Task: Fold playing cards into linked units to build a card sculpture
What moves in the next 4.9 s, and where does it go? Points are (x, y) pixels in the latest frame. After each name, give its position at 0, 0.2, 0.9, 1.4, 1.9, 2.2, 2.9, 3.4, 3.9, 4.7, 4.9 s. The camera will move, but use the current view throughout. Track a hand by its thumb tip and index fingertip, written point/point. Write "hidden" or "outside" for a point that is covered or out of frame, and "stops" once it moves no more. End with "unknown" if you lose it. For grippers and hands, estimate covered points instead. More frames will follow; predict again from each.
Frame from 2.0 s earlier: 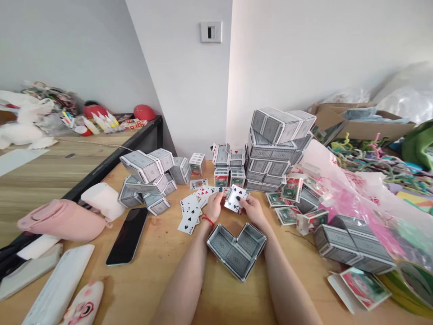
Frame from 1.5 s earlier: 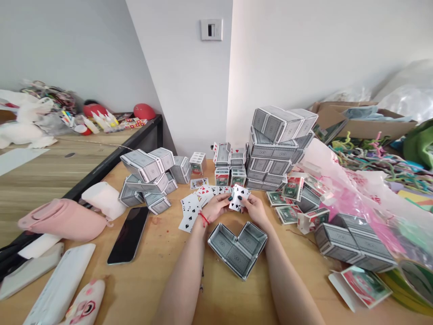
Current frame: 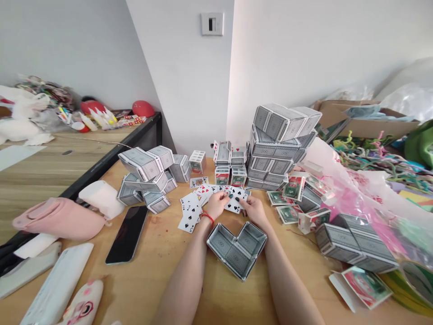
left hand: (232, 197)/(227, 203) (230, 195)/(225, 201) (230, 195)/(226, 202) (232, 197)/(225, 205) (236, 205)/(233, 212) (238, 203)/(237, 215) (239, 201)/(239, 211) (238, 201)/(240, 210) (239, 202)/(240, 209) (234, 198)/(234, 198) (238, 201)/(236, 199)
right hand: (239, 199)/(242, 207) (239, 198)/(241, 206) (241, 200)/(241, 206) (240, 198)/(242, 206) (241, 198)/(239, 202) (241, 199)/(236, 192) (248, 193)/(242, 193) (242, 198)/(235, 202) (240, 200)/(237, 202) (236, 200)/(241, 208) (237, 202)/(240, 208)

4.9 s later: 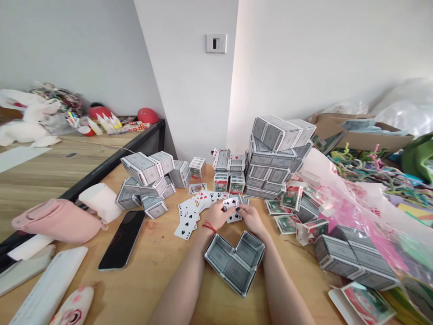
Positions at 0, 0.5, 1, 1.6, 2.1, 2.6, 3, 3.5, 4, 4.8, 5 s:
left hand: (236, 208)/(235, 207) (236, 207)/(237, 206) (237, 206)/(236, 206) (236, 206)/(234, 208) (228, 204)/(232, 205) (227, 202)/(232, 196) (227, 201)/(229, 196) (229, 203)/(229, 200) (229, 203)/(230, 203) (227, 204)/(232, 197) (227, 204)/(232, 197)
right hand: (235, 209)/(238, 216) (231, 213)/(230, 217) (231, 213)/(234, 221) (232, 212)/(233, 216) (238, 206)/(239, 199) (238, 206)/(239, 199) (238, 205)/(237, 199) (237, 206)/(238, 204) (237, 207)/(238, 206) (237, 207)/(238, 201) (237, 207)/(237, 201)

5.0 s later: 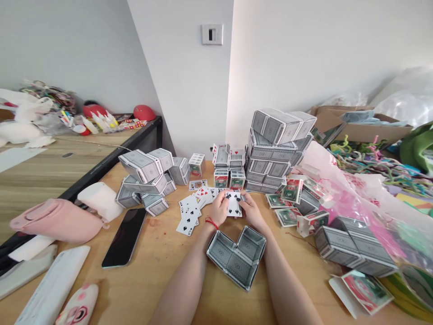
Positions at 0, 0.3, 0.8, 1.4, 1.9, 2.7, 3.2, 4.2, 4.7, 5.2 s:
left hand: (227, 199)/(232, 193) (229, 198)/(232, 193) (228, 199)/(233, 193) (228, 200)/(234, 197) (228, 201)/(233, 202) (228, 203)/(234, 204) (228, 199)/(228, 205) (229, 197)/(230, 204) (228, 195)/(229, 196) (233, 202)/(231, 197)
right hand: (238, 202)/(238, 196) (238, 202)/(238, 195) (239, 202)/(239, 197) (239, 202)/(239, 199) (243, 201)/(240, 200) (237, 201)/(235, 207) (237, 202)/(233, 207) (232, 206)/(230, 212) (238, 198)/(235, 207) (241, 198)/(237, 191)

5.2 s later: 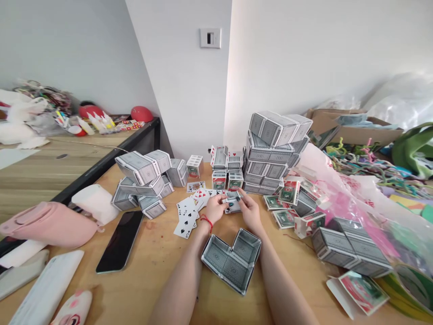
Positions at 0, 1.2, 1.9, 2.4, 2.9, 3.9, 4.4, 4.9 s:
left hand: (231, 203)/(230, 198) (228, 199)/(231, 193) (225, 198)/(229, 196) (224, 199)/(228, 199) (228, 197)/(227, 201) (221, 193)/(229, 197) (231, 198)/(233, 202) (231, 196)/(235, 202)
right hand: (239, 199)/(236, 193) (238, 199)/(239, 197) (238, 200)/(237, 197) (237, 201)/(236, 199) (238, 203)/(238, 202) (233, 202)/(229, 207) (231, 203)/(226, 203) (233, 201)/(228, 203)

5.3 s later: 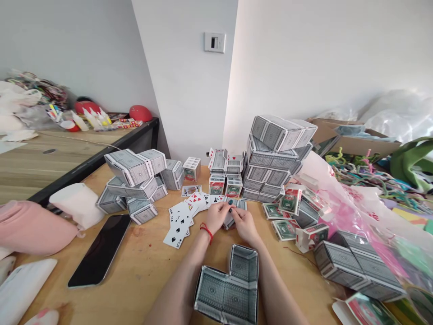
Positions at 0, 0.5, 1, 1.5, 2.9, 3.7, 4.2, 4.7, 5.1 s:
spade playing cards: (229, 217) (231, 216) (231, 215) (230, 214) (231, 210) (230, 207) (233, 211) stops
left hand: (231, 205)/(236, 207) (237, 207)/(239, 205) (231, 201)/(236, 205) (231, 201)/(235, 204) (228, 203)/(233, 204) (225, 200)/(230, 199) (229, 205)/(235, 201) stops
right hand: (230, 210)/(229, 219) (236, 206)/(231, 212) (231, 209)/(226, 207) (233, 207)/(226, 208) (233, 205)/(226, 207) (230, 207)/(230, 201) (234, 208)/(232, 198) (239, 202)/(232, 203) (238, 202)/(232, 203)

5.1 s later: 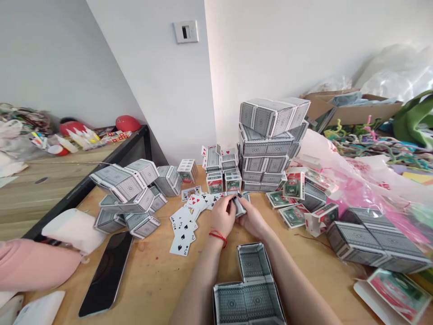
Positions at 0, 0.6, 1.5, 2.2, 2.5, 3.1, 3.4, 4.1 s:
left hand: (232, 204)/(236, 196) (221, 199)/(219, 196) (238, 214)/(234, 205) (235, 209)/(237, 192) (234, 209)/(238, 195) stops
right hand: (239, 198)/(233, 200) (243, 196)/(236, 199) (240, 200)/(242, 207) stops

